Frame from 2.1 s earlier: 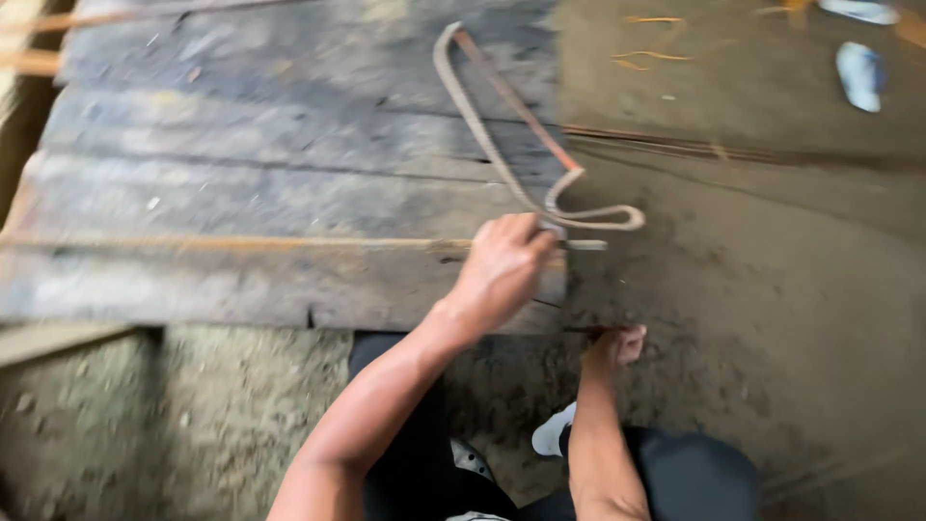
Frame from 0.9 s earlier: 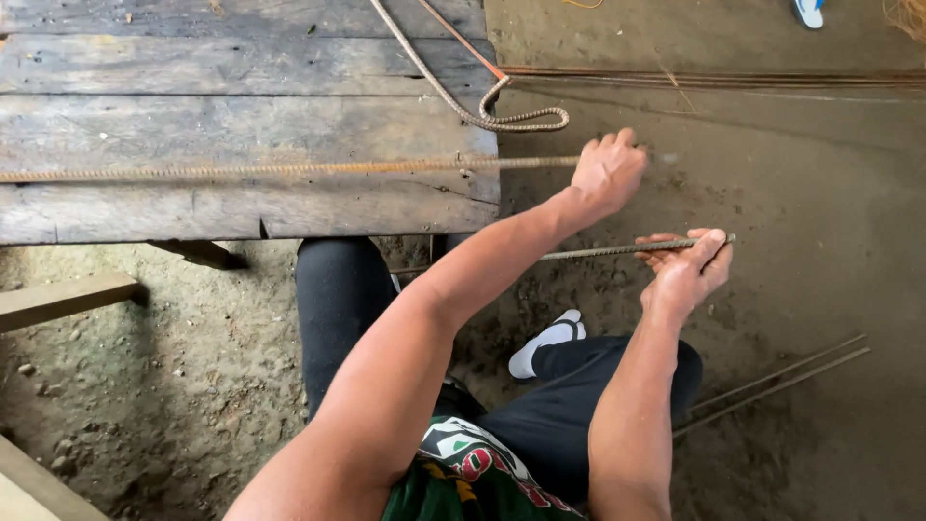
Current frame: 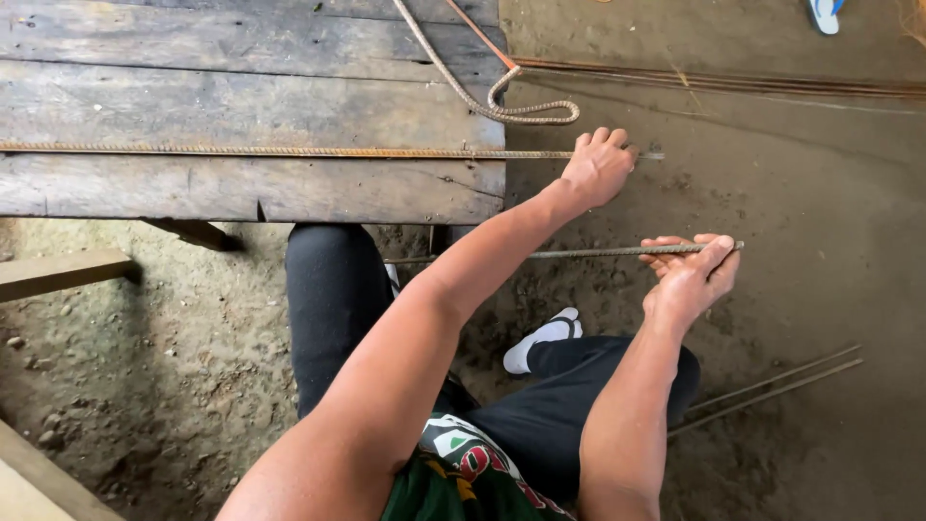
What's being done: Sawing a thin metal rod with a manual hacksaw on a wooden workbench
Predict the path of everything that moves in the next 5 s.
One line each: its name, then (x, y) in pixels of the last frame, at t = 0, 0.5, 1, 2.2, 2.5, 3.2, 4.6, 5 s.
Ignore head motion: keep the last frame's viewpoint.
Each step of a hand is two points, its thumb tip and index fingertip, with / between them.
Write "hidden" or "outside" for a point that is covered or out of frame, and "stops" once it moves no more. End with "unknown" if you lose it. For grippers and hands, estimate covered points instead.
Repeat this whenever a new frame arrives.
long rusty rebar rod: (330, 152) (337, 150) (337, 150) (337, 150) (337, 150) (364, 155) (374, 161) (375, 158)
short grey rebar rod: (564, 253) (568, 257) (607, 130) (432, 156) (397, 141) (381, 154) (395, 155) (395, 152)
left hand: (628, 171)/(625, 161) (575, 253)/(554, 261) (583, 170)/(606, 197) (520, 159)/(548, 139) (487, 146)/(512, 124) (457, 156)/(462, 137) (423, 164)/(437, 149) (426, 163)/(429, 152)
right hand: (729, 241)/(707, 238) (730, 256)/(698, 238) (555, 253)/(553, 267) (779, 187)/(730, 157) (723, 143)/(715, 138) (667, 151)/(674, 154) (666, 157)/(672, 151) (668, 159)/(668, 154)

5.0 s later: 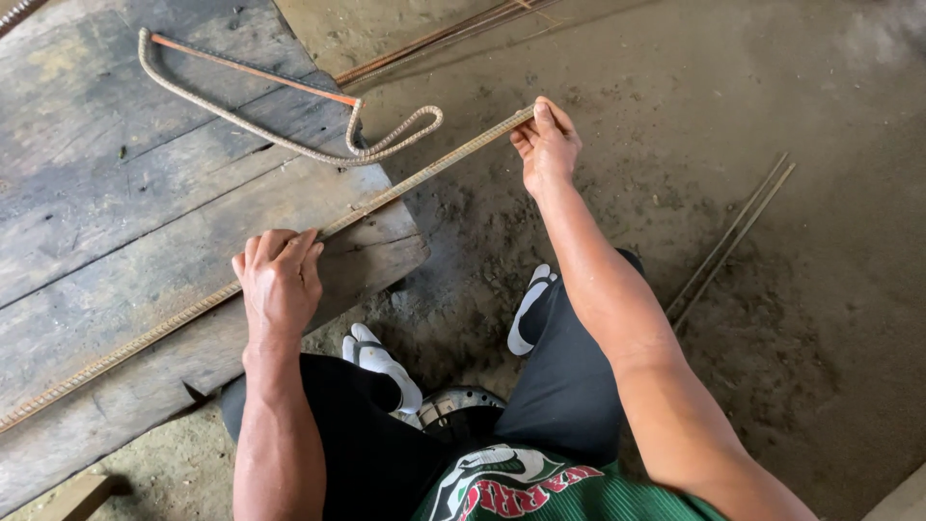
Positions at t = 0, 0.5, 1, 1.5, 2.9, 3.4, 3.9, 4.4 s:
long rusty rebar rod: (271, 265) (253, 278) (272, 264) (263, 270) (304, 242) (296, 248) (318, 229) (334, 225)
short grey rebar rod: (285, 252) (279, 256) (327, 225) (323, 231) (338, 222) (338, 218) (359, 209) (381, 204)
left hand: (320, 247)/(316, 235) (322, 245)/(316, 237) (349, 234)/(345, 210) (340, 227)/(341, 222) (341, 227)/(342, 208) (340, 220)/(344, 208) (341, 220)/(344, 209) (339, 222)/(339, 213)
right hand: (540, 106)/(538, 100) (543, 102)/(542, 100) (584, 76)/(573, 76) (592, 69)/(585, 67) (599, 76)/(590, 65) (585, 79)/(590, 66) (576, 89)/(591, 71) (585, 90)/(597, 67)

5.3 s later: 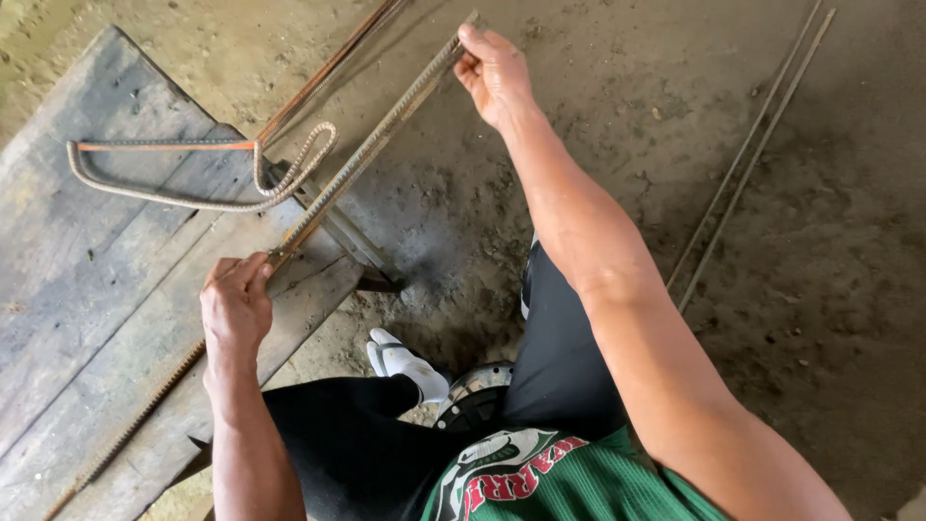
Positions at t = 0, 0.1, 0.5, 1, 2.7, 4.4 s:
long rusty rebar rod: (272, 265) (273, 260) (278, 252) (275, 250) (255, 294) (335, 204)
short grey rebar rod: (288, 242) (288, 237) (294, 232) (292, 230) (314, 224) (477, 107)
left hand: (263, 268)/(262, 254) (262, 268)/(262, 254) (262, 264)/(262, 252) (261, 265)/(259, 251) (303, 276)/(288, 260) (440, 145)/(416, 146)
right hand: (462, 35)/(468, 36) (455, 32)/(476, 39) (461, 22)/(458, 18) (456, 22)/(457, 16) (467, 27)/(475, 13) outside

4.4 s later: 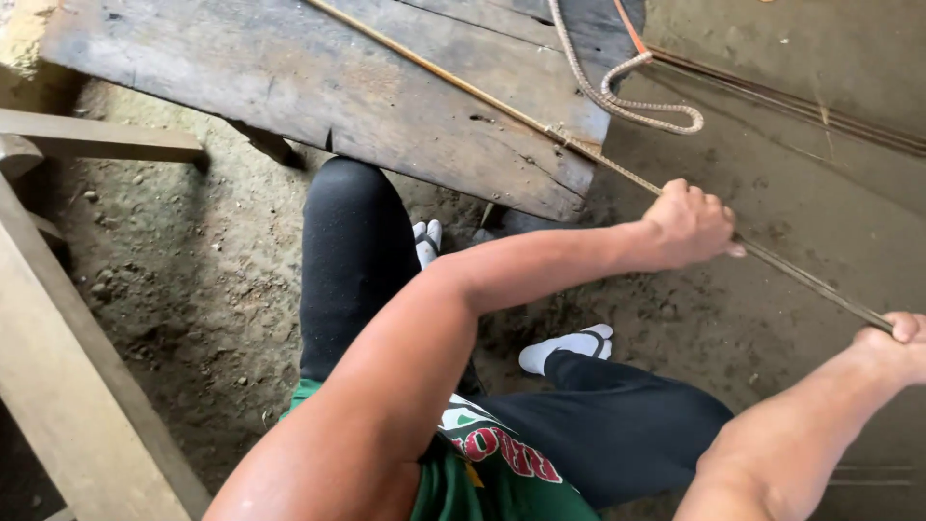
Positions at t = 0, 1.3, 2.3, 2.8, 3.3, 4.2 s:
long rusty rebar rod: (586, 152) (515, 128) (513, 125) (460, 109) (456, 111) (477, 121)
short grey rebar rod: (767, 258) (791, 254) (773, 232) (798, 250) (785, 234) (798, 242)
left hand: (746, 254)/(720, 225) (739, 245)/(706, 223) (736, 235)/(710, 216) (727, 257)/(740, 218) (558, 168)/(552, 144) (588, 164)/(566, 149)
right hand: outside outside/(900, 310) (885, 285)/(842, 256) (889, 283)/(844, 258) (890, 269)/(832, 260) (896, 272)/(837, 263)

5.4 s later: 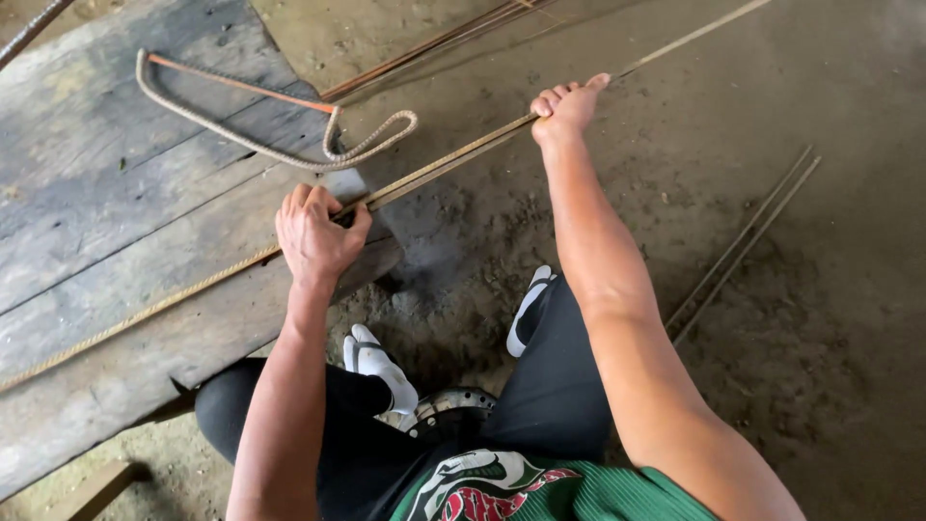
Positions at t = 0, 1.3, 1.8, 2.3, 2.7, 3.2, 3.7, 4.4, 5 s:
long rusty rebar rod: (333, 220) (346, 215) (289, 247) (262, 265) (276, 242) (311, 231) (335, 212) (310, 236) (318, 227)
short grey rebar rod: (561, 109) (557, 129) (599, 246) (596, 270) (469, 257) (382, 329) stops
rebar-frame hacksaw with orange blade: (268, 113) (268, 113) (268, 113) (268, 113) (268, 113) (268, 113) (320, 102) (422, 250) (417, 258)
right hand: (610, 75)/(575, 99) (606, 98)/(569, 111) (563, 240)/(557, 239) (570, 262)/(569, 284) (423, 315)/(451, 288) (341, 211)/(353, 233) (386, 157)/(403, 154) (486, 346)/(493, 378) (481, 360)/(486, 369)

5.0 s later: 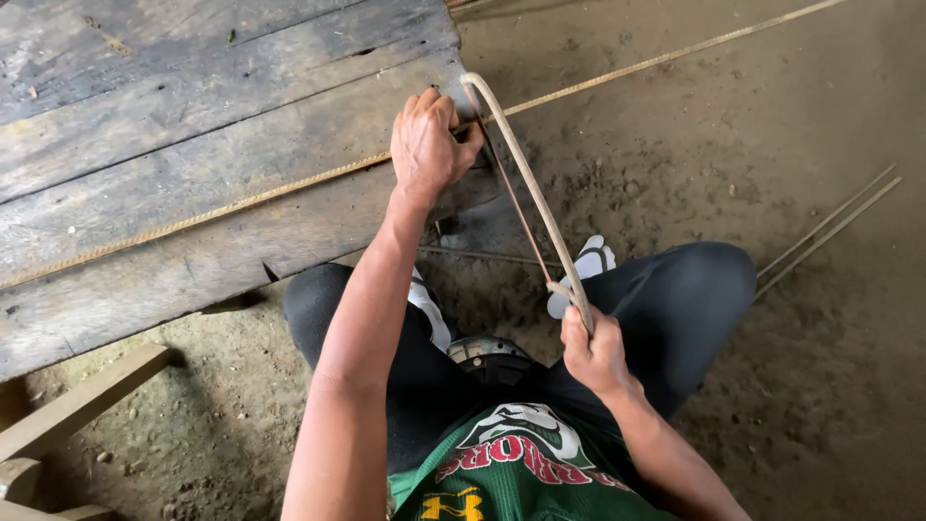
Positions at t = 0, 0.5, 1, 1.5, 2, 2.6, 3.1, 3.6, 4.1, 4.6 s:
long rusty rebar rod: (420, 146) (414, 146) (447, 138) (446, 137) (439, 142) (427, 145) (420, 145) (410, 151) (413, 149) (419, 152)
rebar-frame hacksaw with orange blade: (528, 195) (522, 188) (506, 160) (487, 114) (481, 93) (484, 103) (481, 96) (476, 101) (482, 108) (492, 109)
left hand: (470, 128)/(446, 134) (469, 129)/(446, 134) (470, 129)/(449, 131) (469, 130)/(449, 133) (471, 132)/(450, 129) (370, 176)/(359, 177) (374, 176)/(358, 176) (374, 176)/(356, 174) (381, 161)/(360, 163) (398, 162)/(372, 158)
right hand: (567, 311)/(566, 321) (565, 305)/(569, 329) (553, 268)/(559, 303) (535, 229)/(539, 251) (528, 190)/(537, 227) (534, 184)/(530, 230) (532, 188)/(529, 229) (533, 190)/(528, 230) (547, 192)/(529, 223) (557, 196)/(550, 235)

